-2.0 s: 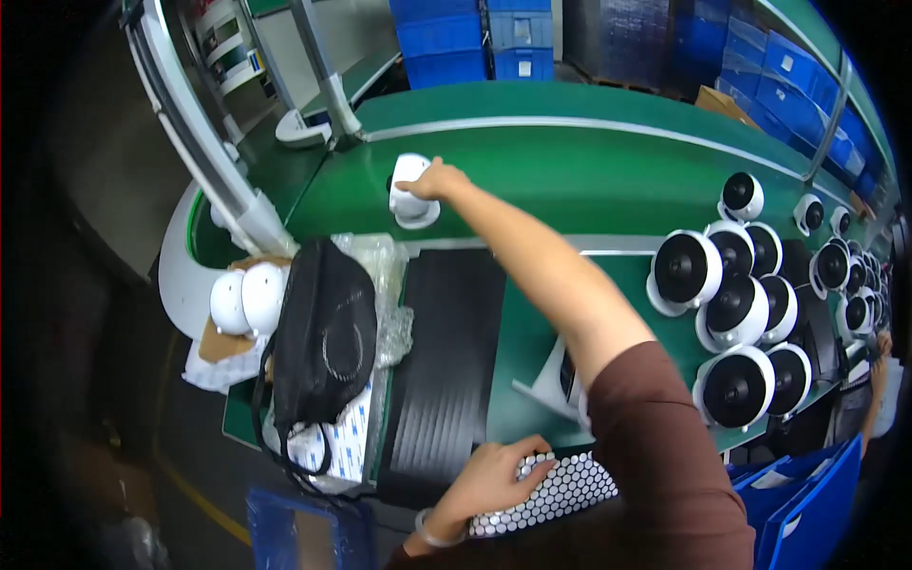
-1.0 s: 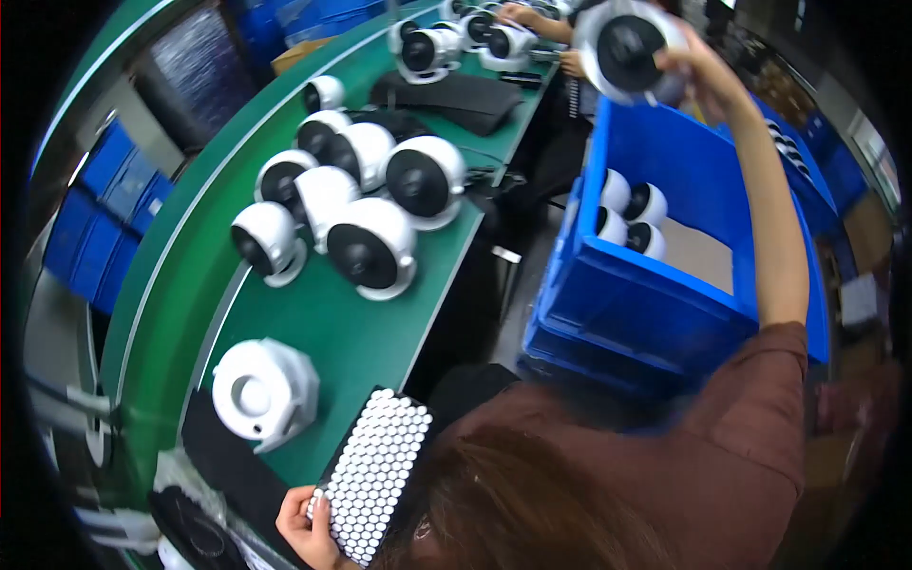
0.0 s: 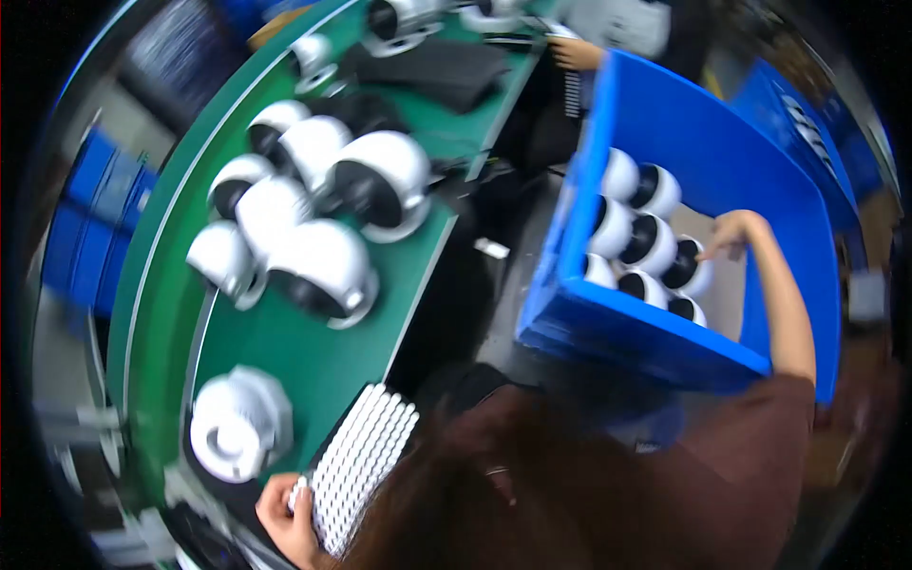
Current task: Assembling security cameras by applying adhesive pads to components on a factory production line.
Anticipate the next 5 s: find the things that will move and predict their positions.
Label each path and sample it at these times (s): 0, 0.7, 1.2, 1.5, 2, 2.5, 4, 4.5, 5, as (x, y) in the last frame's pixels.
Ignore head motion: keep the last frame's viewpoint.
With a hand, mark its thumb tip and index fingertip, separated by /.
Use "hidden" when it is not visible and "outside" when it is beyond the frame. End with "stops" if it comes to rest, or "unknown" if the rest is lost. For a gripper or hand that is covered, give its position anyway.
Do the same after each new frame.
black sheet of round adhesive pads: (359, 467) (337, 522) (334, 503) (327, 498) (331, 496) (323, 485) (315, 469) (334, 485) (332, 505)
left hand: (303, 483)/(297, 478) (307, 503)/(301, 495) (311, 484)/(311, 481) (305, 480)/(307, 477) (306, 477)/(311, 476) (309, 477)/(298, 468) (290, 461)/(259, 448) (309, 486)/(303, 480) (308, 486)/(303, 482)
right hand: (710, 260)/(722, 248) (320, 484)/(296, 488) (316, 463)/(305, 463) (311, 459)/(300, 456) (318, 454)/(308, 452) (311, 450)/(293, 446) (273, 414)/(270, 405) (288, 419)/(271, 409) (323, 460)/(307, 459)

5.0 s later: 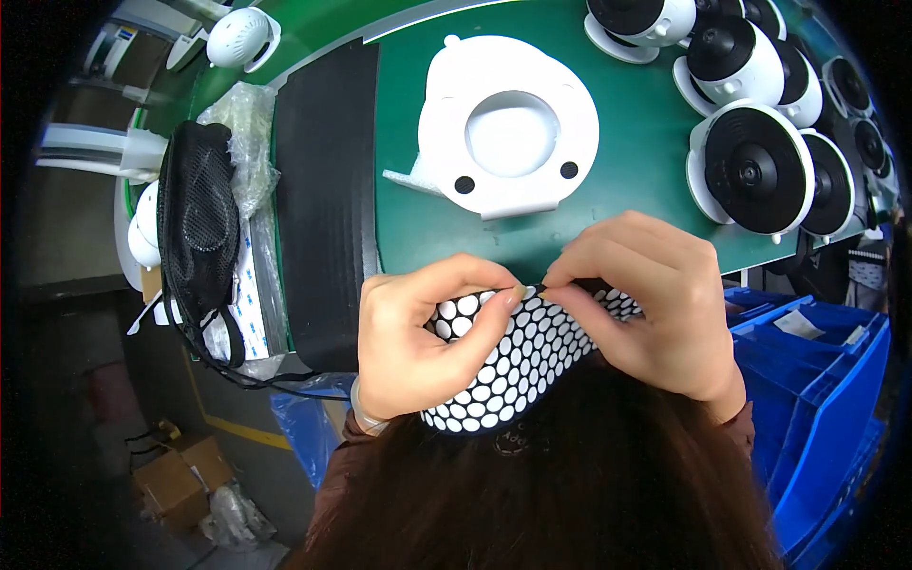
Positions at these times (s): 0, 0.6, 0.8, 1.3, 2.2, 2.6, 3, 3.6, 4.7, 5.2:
white round security camera with ring base: (509, 124) (509, 124) (509, 124) (514, 122) (505, 121) (506, 121) (499, 118) (491, 118) (455, 131) (455, 131)
black sheet of round adhesive pads: (522, 353) (522, 342) (538, 287) (538, 271) (535, 285) (538, 295) (539, 290) (530, 290) (496, 329) (506, 346)
small black round adhesive pad: hidden hidden hidden (576, 102) (565, 99) (573, 107) (549, 112) (514, 120) stops
left hand: (504, 293)/(502, 282) (496, 276)/(494, 270) (479, 248)/(457, 212) (501, 233)/(465, 168) (493, 235)/(471, 194) (497, 220)/(492, 198) (486, 223)/(480, 190) (476, 217)/(469, 186) (459, 299)/(440, 268) (482, 291)/(482, 279)
right hand: (573, 292)/(573, 277) (578, 276)/(574, 263) (612, 196)/(611, 181) (590, 98)/(594, 96) (575, 99)/(572, 80) (572, 111)/(568, 84) (555, 115)/(541, 95) (541, 109)/(539, 107) (547, 275)/(540, 250) (566, 275)/(556, 256)

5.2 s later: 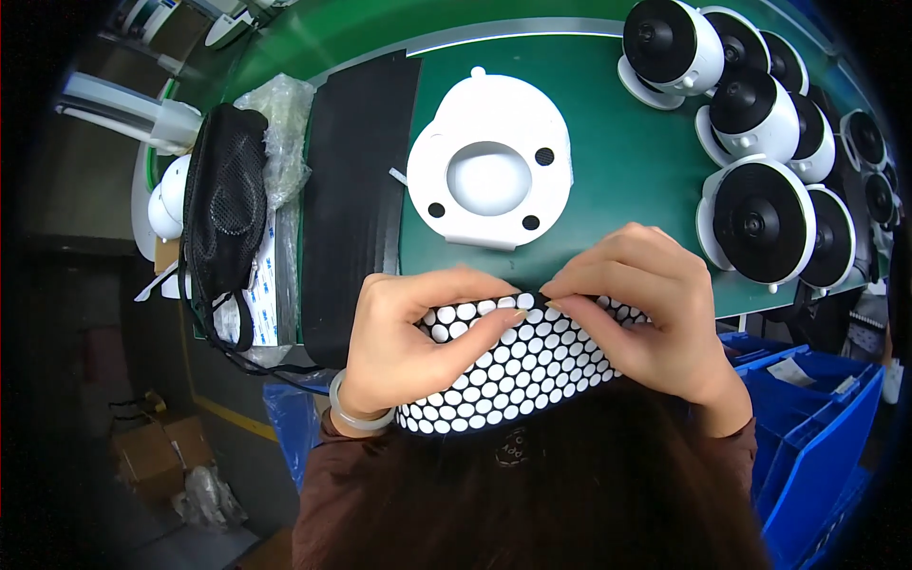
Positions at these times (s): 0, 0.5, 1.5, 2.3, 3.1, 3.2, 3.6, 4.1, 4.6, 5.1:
white round security camera with ring base: (489, 160) (489, 160) (489, 160) (501, 150) (498, 148) (495, 148) (503, 147) (526, 157) (513, 162) (494, 164)
black sheet of round adhesive pads: (513, 362) (506, 359) (499, 353) (526, 305) (526, 303) (523, 302) (530, 299) (551, 296) (534, 307) (522, 306)
small black round adhesive pad: (544, 157) (544, 157) (544, 157) (544, 157) (544, 157) (544, 157) (544, 157) (544, 157) (571, 158) (552, 158)
small black round adhesive pad: hidden hidden hidden (505, 140) (512, 142) (510, 141) (473, 172) stops
left hand: (496, 309)/(498, 298) (498, 300)/(498, 292) (485, 289)/(486, 282) (492, 227)/(476, 215) (500, 230)/(478, 226) (500, 229)/(478, 224) (495, 227)/(476, 226) (471, 217)/(484, 208) (463, 228)/(469, 214) (452, 230)/(460, 216)
right hand: (575, 304)/(569, 286) (568, 298)/(563, 288) (559, 287)/(550, 273) (499, 135)/(503, 118) (502, 138)/(506, 121) (502, 138)/(505, 120) (509, 106)/(519, 62) (605, 148)/(605, 118) (590, 185)/(597, 167) (584, 175)/(594, 154)

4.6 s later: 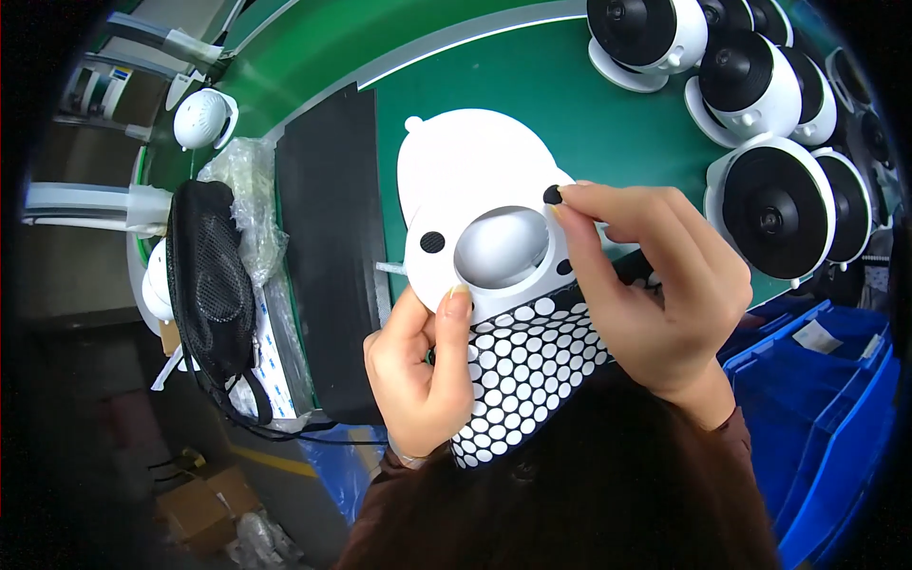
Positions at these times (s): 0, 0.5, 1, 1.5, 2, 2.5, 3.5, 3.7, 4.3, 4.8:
white round security camera with ring base: (484, 214) (464, 221) (463, 220) (466, 224) (466, 222) (463, 216) (468, 213) (460, 213) (467, 226) (455, 215)
white round security camera with black face: (204, 118) (204, 118) (204, 118) (204, 118) (204, 118) (204, 118) (204, 118) (204, 118) outside (450, 34)
black sheet of round adhesive pads: (539, 363) (525, 365) (524, 368) (530, 363) (530, 367) (527, 376) (530, 351) (529, 350) (531, 380) (553, 339)
small black round adhesive pad: (553, 194) (530, 200) (536, 191) (543, 197) (545, 191) (566, 192) (547, 185) (540, 183) (536, 208) (534, 228)
left hand: (447, 294)/(451, 271) (435, 299)/(441, 275) (445, 301)/(445, 274) (449, 303)/(447, 273) (451, 294)/(450, 267) (482, 295)/(478, 296) (461, 284)/(465, 278) (453, 281)/(461, 280) (470, 336)/(463, 315) (442, 308)/(440, 287)
right hand: (581, 219)/(586, 203) (571, 212)/(580, 188) (559, 214)/(565, 201) (558, 218)/(578, 197) (575, 207)/(579, 188) (567, 206)/(588, 191) (549, 199)/(583, 174) (541, 213)/(560, 166) outside (443, 25)/outside

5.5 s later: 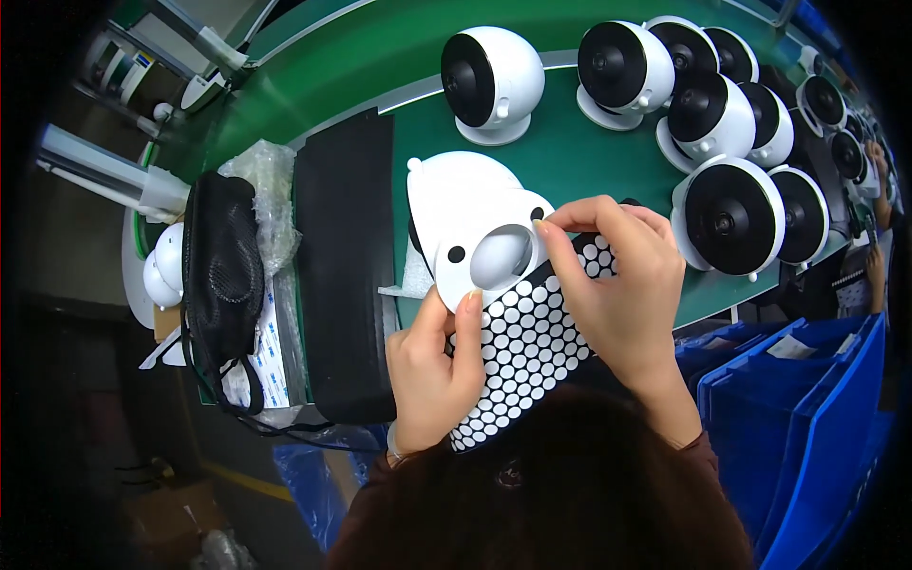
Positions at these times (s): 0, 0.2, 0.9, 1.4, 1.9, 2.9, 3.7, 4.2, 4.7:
black sheet of round adhesive pads: (530, 342) (523, 345) (527, 342) (534, 341) (524, 435) (525, 351) stops
small black round adhesive pad: (537, 214) (534, 215) (540, 214) (594, 188) (542, 336) hidden hidden hidden hidden
small black round adhesive pad: hidden hidden hidden hidden hidden (593, 278) (540, 219) (528, 235) (530, 232)
left hand: (471, 299)/(469, 291) (468, 302)/(466, 291) (466, 301)/(463, 288) (458, 306)/(437, 285) (511, 387)/(522, 350) (462, 353)/(438, 331) (448, 325)/(444, 296) (470, 322)/(453, 292) (475, 320)/(457, 283)
right hand: (551, 231)/(566, 231) (546, 228)/(563, 235) (550, 228)/(560, 215) (601, 204)/(605, 197) (565, 382)/(558, 362) (597, 275)/(589, 269) (557, 211)/(557, 206) (547, 230)/(548, 223) (545, 231)/(550, 221)

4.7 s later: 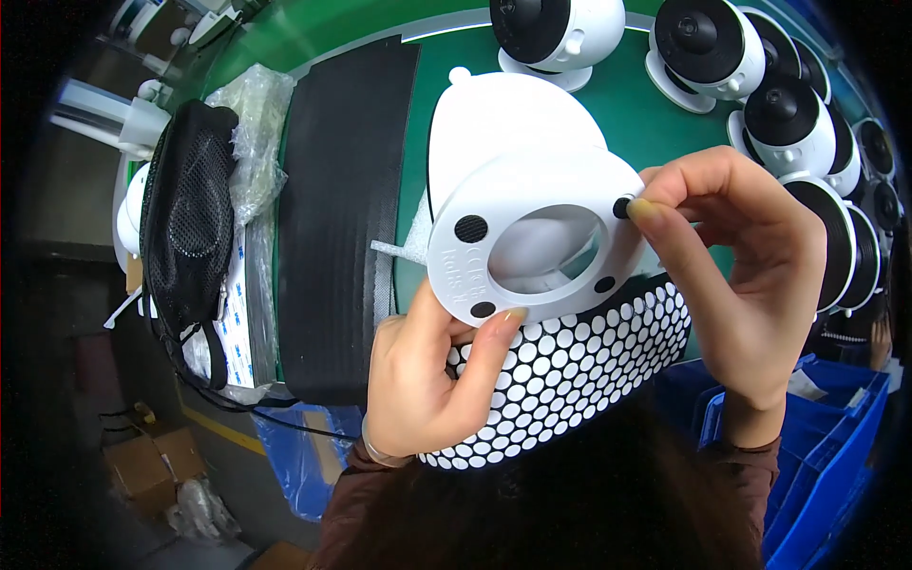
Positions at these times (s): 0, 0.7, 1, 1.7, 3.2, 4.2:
white round security camera with ring base: (524, 197) (529, 193) (402, 25) outside outside hidden
white round security camera with black face: (557, 28) (557, 28) (557, 28) (557, 28) (519, 179) (507, 217)
black sheet of round adhesive pads: (567, 370) (553, 381) (493, 372) (501, 375) (551, 352) (559, 461)
left hand: (506, 315)/(487, 259) (503, 314)/(471, 243) (423, 315)/(430, 302) (451, 324)/(447, 333) (514, 312)/(442, 256) (530, 411)/(526, 393)
right hand: (639, 212)/(647, 199) (601, 234)/(507, 156) outside outside (461, 99)/(493, 118) (617, 408)/(614, 393)

